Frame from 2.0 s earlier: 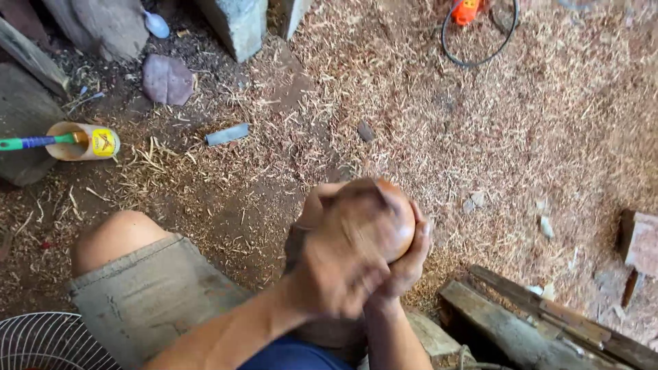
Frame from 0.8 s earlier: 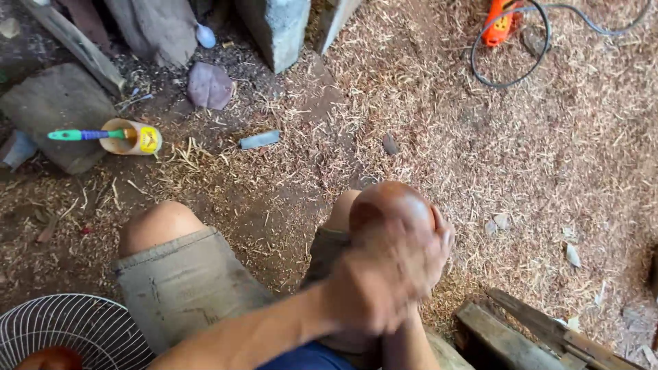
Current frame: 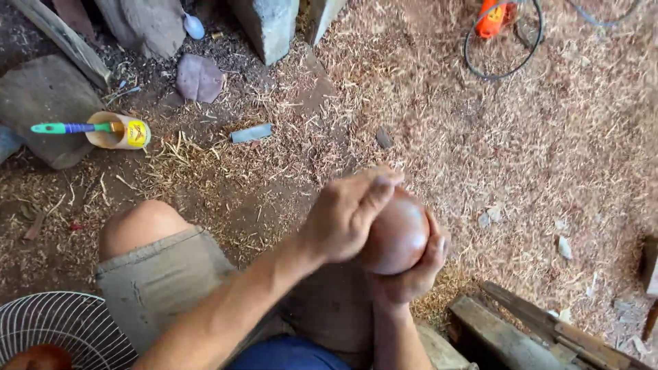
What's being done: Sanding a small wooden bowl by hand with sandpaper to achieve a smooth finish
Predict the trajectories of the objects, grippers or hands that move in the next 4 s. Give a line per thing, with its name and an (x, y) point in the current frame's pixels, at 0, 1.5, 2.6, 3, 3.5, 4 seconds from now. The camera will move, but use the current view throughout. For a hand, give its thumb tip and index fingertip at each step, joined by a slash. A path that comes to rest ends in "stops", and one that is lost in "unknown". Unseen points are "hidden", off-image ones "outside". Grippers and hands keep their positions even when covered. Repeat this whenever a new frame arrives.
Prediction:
small round wooden bowl: (390, 231) (402, 215) (387, 197) (388, 200) (390, 200) (393, 202)
folded sheet of sandpaper: (389, 177) (388, 212) (363, 215) (340, 181) (364, 221) (385, 208)
left hand: (389, 197)/(404, 179) (415, 270)/(422, 220) (414, 312)/(417, 218) (393, 278)/(379, 183) (407, 326)/(399, 215) (415, 292)/(411, 200)
right hand: (442, 237)/(427, 216) (443, 217)/(430, 192) (435, 203)/(424, 177) (429, 204)/(427, 180) (435, 201)/(431, 177) (435, 205)/(428, 177)

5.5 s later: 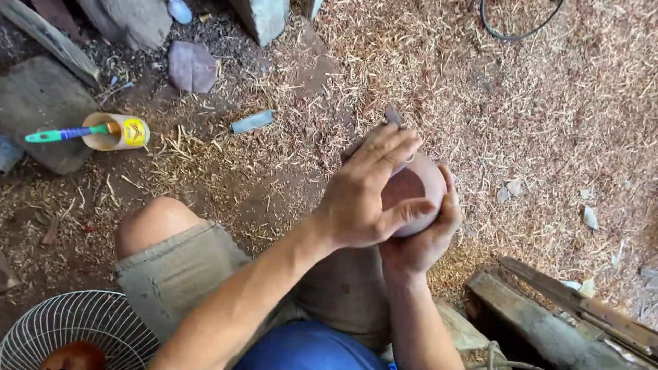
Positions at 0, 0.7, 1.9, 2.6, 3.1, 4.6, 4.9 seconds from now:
small round wooden bowl: (407, 193) (395, 190) (376, 200) (399, 199) (408, 188) (382, 196) (384, 193)
folded sheet of sandpaper: (375, 146) (375, 147) (378, 137) (344, 189) (414, 250) (397, 153) (402, 139)
left hand: (420, 220)/(412, 146) (409, 257)/(417, 168) (389, 218)/(404, 185) (348, 207)/(348, 180) (412, 253)/(451, 215) (409, 232)/(417, 199) (411, 218)/(426, 188)
right hand: (450, 202)/(441, 171) (446, 187)/(432, 156) (427, 180)/(404, 173) (457, 181)/(421, 171) (460, 186)/(431, 171) (429, 165)/(414, 164) (427, 165)/(413, 165)

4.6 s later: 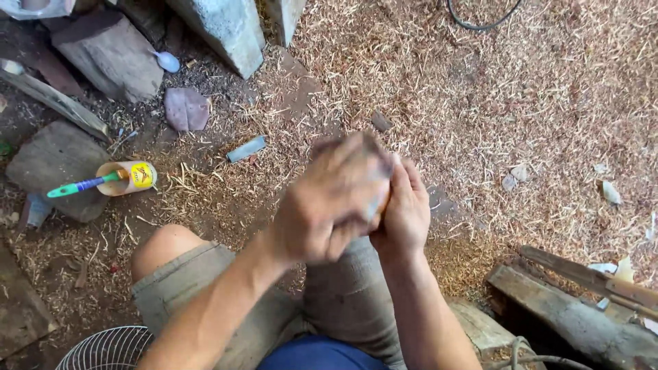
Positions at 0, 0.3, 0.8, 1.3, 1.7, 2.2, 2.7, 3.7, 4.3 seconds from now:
small round wooden bowl: (360, 197) (361, 195) (357, 182) (363, 192) (357, 204) (354, 187) (364, 187) (363, 201) (388, 194)
folded sheet of sandpaper: (358, 154) (356, 141) (356, 184) (350, 155) (340, 147) (343, 175) (356, 210) (352, 191) (378, 148)
left hand: (379, 227)/(385, 195) (375, 213)/(389, 183) (371, 237)/(376, 213) (370, 215)/(376, 176) (350, 198)/(356, 158) (355, 219)/(362, 178) (374, 244)/(379, 215) (356, 247)/(374, 203) (396, 200)/(405, 162)
right hand: (399, 161)/(385, 162) (397, 161)/(384, 164) (400, 152)/(384, 157) (404, 162)/(391, 170) (401, 184)/(394, 184) (398, 171)/(389, 174) (400, 180)/(394, 168) (413, 195)/(403, 191) (440, 185)/(432, 188)

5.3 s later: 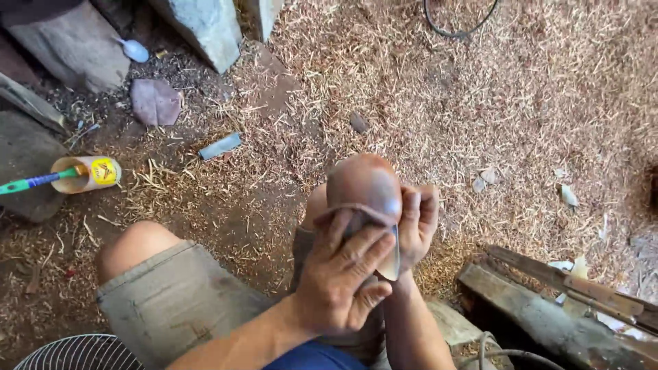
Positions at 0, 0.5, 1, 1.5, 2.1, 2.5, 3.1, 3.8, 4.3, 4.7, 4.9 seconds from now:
small round wooden bowl: (364, 193) (367, 204) (384, 230) (369, 192) (368, 202) (368, 203) (372, 207) (375, 242) (370, 203) (372, 208) (372, 198)
folded sheet of sandpaper: (368, 228) (349, 155) (384, 189) (370, 231) (354, 178) (352, 188) (364, 160) (354, 191) (354, 218) (341, 156) (354, 219)
left hand: (390, 285)/(393, 233) (372, 227)/(383, 199) (390, 203)/(392, 177) (383, 283)/(396, 237) (380, 272)/(374, 188) (369, 275)/(365, 191) (385, 226)/(380, 163) (368, 204)/(364, 198) (392, 306)/(383, 220) (383, 253)/(368, 172) (387, 317)/(386, 221)
right hand: (396, 202)/(404, 191) (414, 204)/(402, 206) (428, 213)/(414, 200) (428, 203)/(427, 195) (372, 197)/(391, 188) (419, 205)/(401, 210) (423, 207)/(408, 210) (423, 244)/(427, 207) (388, 216)/(412, 200) (412, 220)/(407, 205) (416, 218)/(412, 207)

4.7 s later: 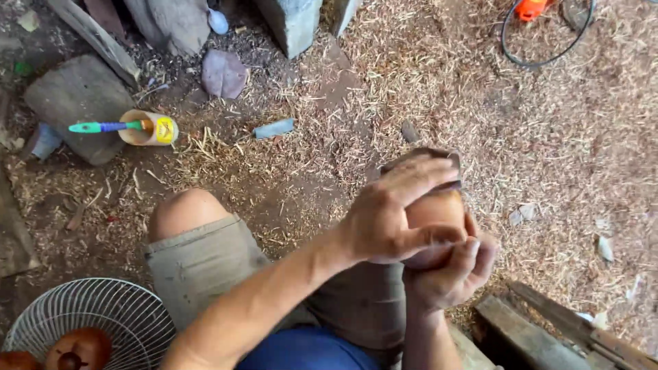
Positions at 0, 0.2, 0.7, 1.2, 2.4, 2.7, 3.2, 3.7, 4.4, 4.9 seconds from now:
small round wooden bowl: (432, 224) (431, 215) (421, 220) (420, 246) (406, 230) (395, 222) (382, 230) (379, 231) (337, 218) (339, 210)
folded sheet of sandpaper: (430, 169) (436, 233) (429, 229) (419, 187) (406, 177) (407, 233) (372, 167) (433, 174) (385, 270) (372, 194)
left hand: (456, 272)/(453, 190) (457, 336)/(472, 243) (446, 323)/(454, 241) (428, 200)/(434, 199) (398, 181)/(421, 184) (414, 294)/(433, 260) (337, 160)/(360, 158) (370, 273)/(354, 165) (369, 260)/(347, 188) (333, 193)/(365, 168)
right hand: (475, 246)/(468, 229) (477, 244)/(471, 232) (478, 247)/(469, 223) (468, 263)/(465, 236) (450, 253)/(435, 238) (445, 253)/(427, 255) (428, 257)/(410, 232) (437, 206)/(445, 215) (386, 281)/(387, 260) (380, 207)/(368, 183)

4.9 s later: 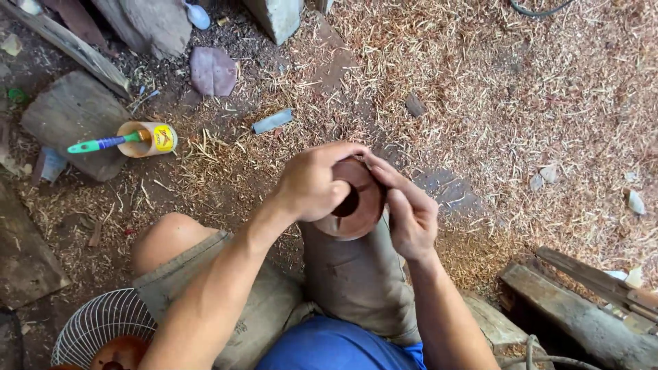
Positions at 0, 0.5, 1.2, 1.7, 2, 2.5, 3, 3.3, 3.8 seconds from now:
small round wooden bowl: (345, 198) (314, 207) (321, 201) (307, 197) (306, 208) (308, 209) (307, 206) (313, 206) (321, 226)
folded sheet of sandpaper: (378, 178) (318, 163) (332, 236) (363, 248) (382, 252) (314, 245) (307, 215) (303, 245) (323, 179)
left hand: (337, 182)/(367, 150) (301, 181)/(315, 159) (305, 192)/(318, 164) (286, 189)/(298, 154) (287, 202)/(296, 173) (288, 204)/(309, 164) (297, 197)/(310, 167) (293, 197)/(309, 167) (305, 212)/(320, 176)
right hand: (388, 190)/(373, 167) (291, 228)/(280, 205) (323, 275)/(309, 256) (365, 278)/(358, 257) (366, 261)/(378, 243) (313, 268)/(314, 227) (313, 244)/(301, 224) (305, 264)/(293, 239) (338, 202)/(314, 182)

